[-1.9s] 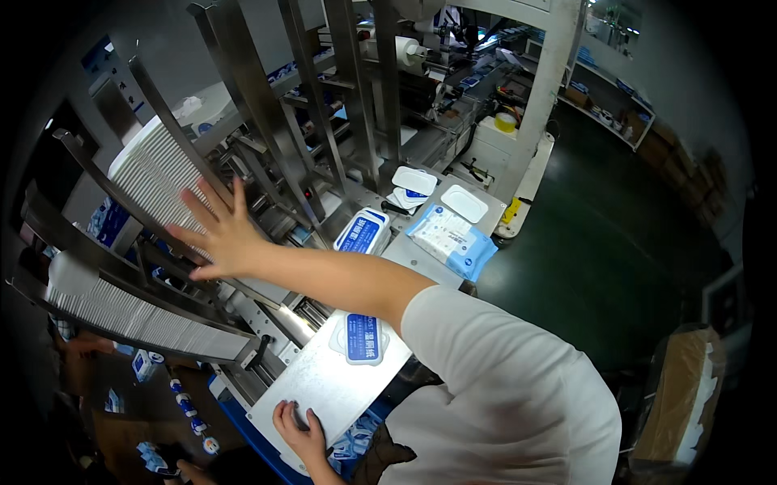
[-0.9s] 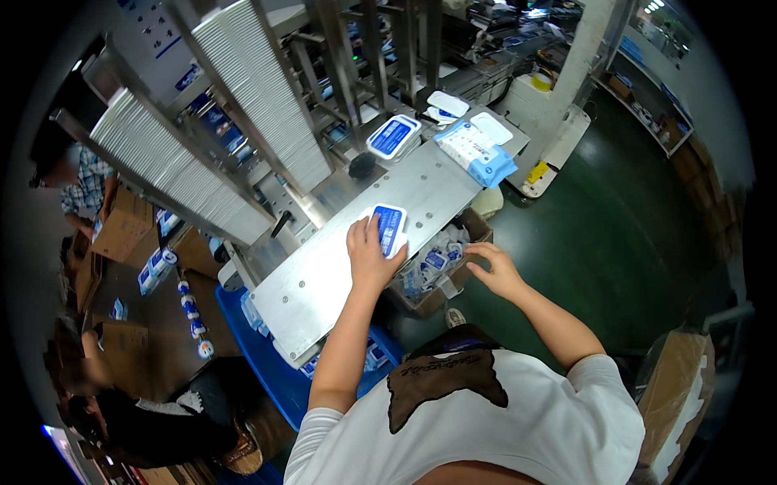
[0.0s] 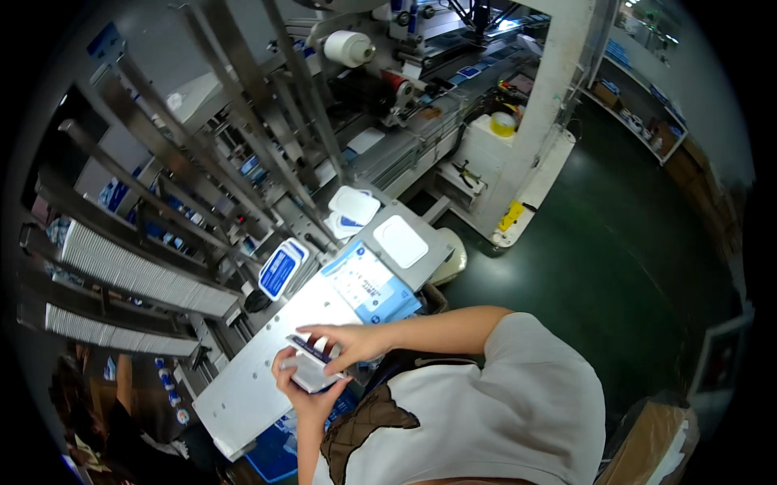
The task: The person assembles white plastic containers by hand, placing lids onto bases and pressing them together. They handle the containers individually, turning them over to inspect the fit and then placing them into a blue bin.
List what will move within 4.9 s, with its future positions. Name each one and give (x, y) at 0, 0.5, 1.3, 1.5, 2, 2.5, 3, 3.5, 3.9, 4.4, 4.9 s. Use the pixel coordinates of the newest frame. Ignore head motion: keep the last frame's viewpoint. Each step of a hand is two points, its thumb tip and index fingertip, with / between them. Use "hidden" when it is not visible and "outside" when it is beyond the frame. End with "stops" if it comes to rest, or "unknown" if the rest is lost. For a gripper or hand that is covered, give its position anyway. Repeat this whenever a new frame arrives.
white plastic lid with blue label: (307, 371) (237, 393) (250, 401) (255, 407) (280, 414) (280, 424) (279, 418) (246, 434) (240, 428) (248, 422) (269, 407)
white plastic lid with blue label: (317, 353) (323, 305) (313, 334) stops
white sealing sticker: hidden hidden (267, 393) (271, 398) hidden hidden hidden (255, 423) (250, 419) (260, 412) (277, 395)
left hand: (349, 378)/(294, 363) (250, 395)/(207, 374) (230, 381)/(244, 351) (233, 389)/(255, 359) (277, 404)/(281, 355) (269, 405)/(280, 366) (276, 405)/(277, 356) (248, 432)/(224, 387) (219, 421)/(215, 387) (244, 417)/(226, 393) (264, 390)/(247, 378)
right hand: (328, 377)/(297, 334) (324, 320)/(319, 305) (272, 408)/(246, 390) (273, 412)/(252, 400) (284, 397)/(281, 396) (283, 411)/(274, 412) (263, 383)/(261, 385) (277, 273)/(275, 276) (265, 417)/(246, 407) (277, 407)/(268, 402) (289, 403)/(282, 396)

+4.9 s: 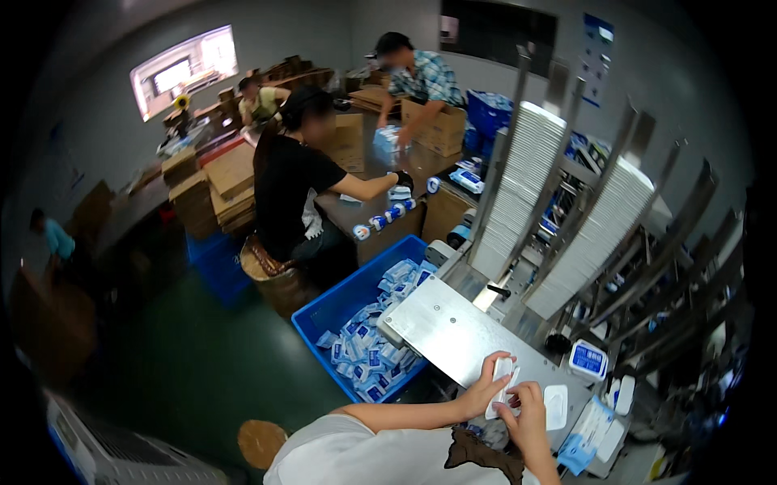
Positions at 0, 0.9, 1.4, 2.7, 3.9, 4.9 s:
white plastic lid with blue label: (500, 388) (500, 404) (497, 395) (490, 388) (477, 354) (460, 360)
white sealing sticker: (505, 389) (508, 409) (534, 377) hidden hidden (532, 425)
left hand: (507, 377)/(506, 354) (492, 415)/(525, 384) (489, 398)/(515, 407) (473, 397)/(519, 370) (485, 356)/(494, 330) (459, 360)/(483, 355)
right hand: (501, 404)/(510, 396) (520, 415)/(524, 410) (562, 385)/(566, 382) (513, 386)/(504, 384) (498, 405)/(506, 403) (540, 420)/(544, 416)

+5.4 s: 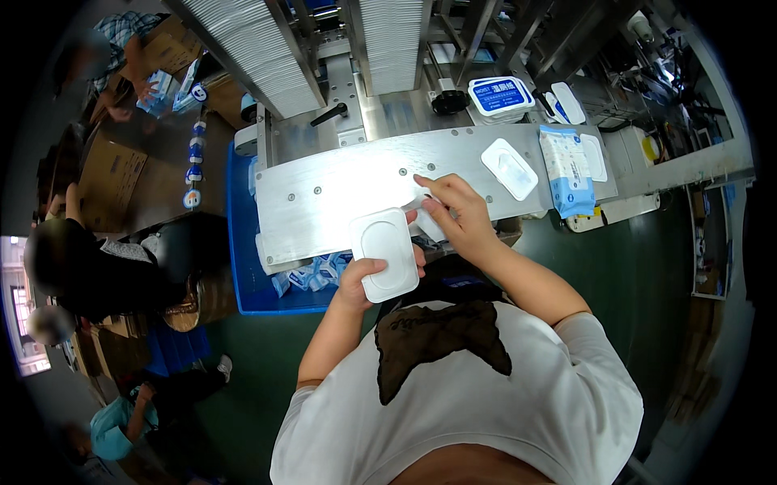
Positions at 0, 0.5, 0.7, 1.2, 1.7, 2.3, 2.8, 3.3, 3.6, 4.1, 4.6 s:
white plastic lid with blue label: (385, 255) (365, 249) (388, 251) (399, 246) (449, 240) (540, 218) (528, 205) (486, 197) (538, 185) (590, 195) (548, 216)
white sealing sticker: (429, 219) (412, 205) (424, 219) (499, 212) (568, 203) (617, 197) stops
left hand: (380, 266)/(413, 217) (366, 260)/(390, 205) (387, 259)/(415, 227) (397, 254)/(421, 221) (457, 248)/(456, 199) (549, 212)/(532, 182) (529, 184)/(515, 158) (494, 195)/(466, 167) (547, 179)/(518, 141) (602, 186)/(578, 151) (506, 177)/(553, 171)
right hand: (428, 205)/(417, 181) (449, 185)/(451, 158) (437, 205)/(441, 190) (505, 196)/(520, 162) (632, 206)/(636, 201) (640, 194)/(648, 180) (722, 179)/(724, 179) unknown

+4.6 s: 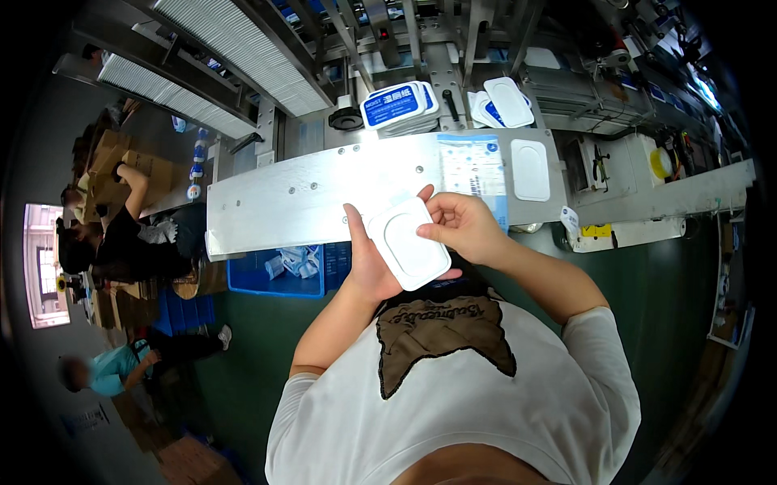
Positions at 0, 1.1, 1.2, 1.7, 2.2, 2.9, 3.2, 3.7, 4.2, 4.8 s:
white plastic lid with blue label: (409, 242) (332, 229) (338, 228) (360, 232) (365, 230) (343, 243) (347, 244) (327, 244) (326, 249) (321, 254)
left hand: (341, 202)/(431, 189) (298, 188)/(371, 189) (304, 186)/(373, 188) (330, 187)/(396, 192) (332, 174)/(412, 188) (320, 190)/(386, 204) (317, 188)/(386, 198) (292, 195)/(362, 196) (292, 196)/(364, 206) (285, 201)/(356, 220)
right hand: (420, 232)/(418, 223) (560, 172)/(565, 169) (556, 169)/(561, 170) (577, 179)/(582, 183) (406, 202)/(397, 188) (362, 184)/(351, 173) (337, 217)/(327, 209) (371, 187)/(363, 178) (348, 212)/(336, 203) (337, 222)/(325, 214)

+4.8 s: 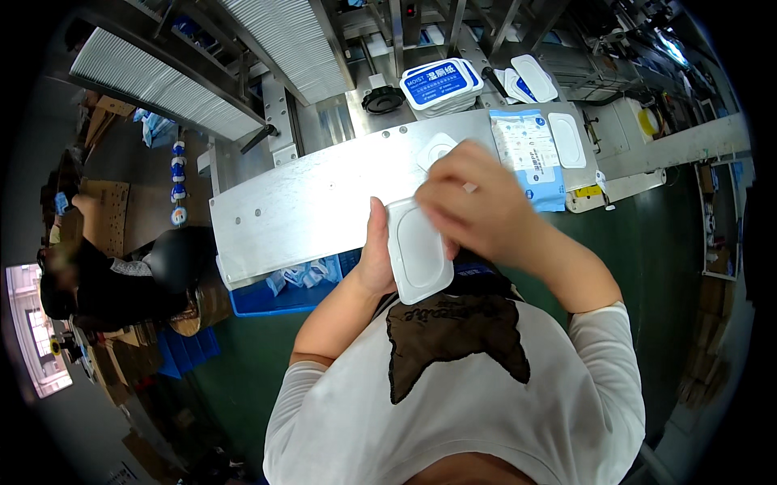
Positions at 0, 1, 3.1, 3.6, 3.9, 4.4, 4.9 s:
white plastic lid with blue label: (419, 249) (417, 252) (383, 226) (370, 221) (368, 221) (360, 222) (356, 218)
left hand: (360, 191)/(452, 204) (361, 192)/(448, 206) (322, 172)/(423, 164) (297, 177)/(392, 147) (294, 179)/(390, 146) (284, 186)/(378, 147) (289, 181)/(383, 144)
right hand: (436, 208)/(431, 199) (436, 193)/(435, 179) (435, 249)/(434, 243) (437, 252)/(436, 251) (433, 253)/(430, 253) (431, 233)/(429, 227) (403, 263)/(396, 262)

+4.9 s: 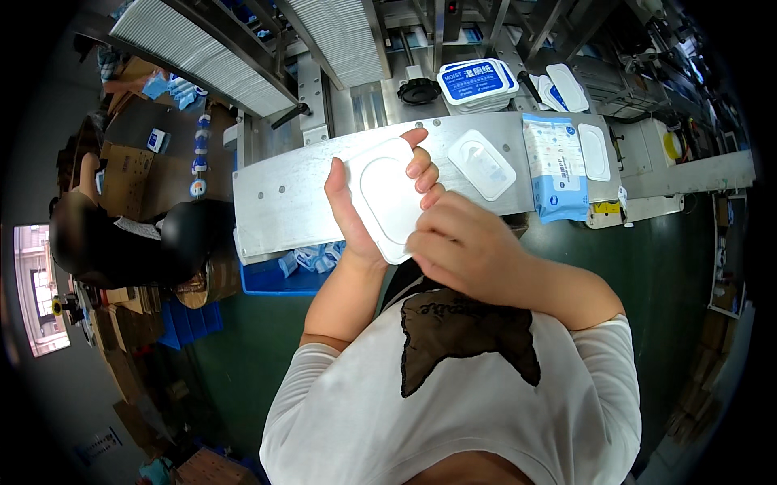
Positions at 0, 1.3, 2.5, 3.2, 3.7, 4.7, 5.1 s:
white plastic lid with blue label: (388, 200) (411, 211) (405, 222) (404, 220) (421, 227) (378, 213) (315, 202)
left hand: (325, 155)/(422, 131) (353, 166)/(435, 136) (345, 179)/(434, 150) (345, 179)/(430, 148) (372, 184)/(451, 159) (349, 181)/(388, 159) (312, 188)/(297, 166)
right hand: (429, 251)/(424, 249) (478, 212)/(475, 199) (461, 215)/(460, 207) (457, 240)/(454, 236) (457, 186)/(454, 172) (532, 144)/(526, 128) (539, 190)/(512, 164)

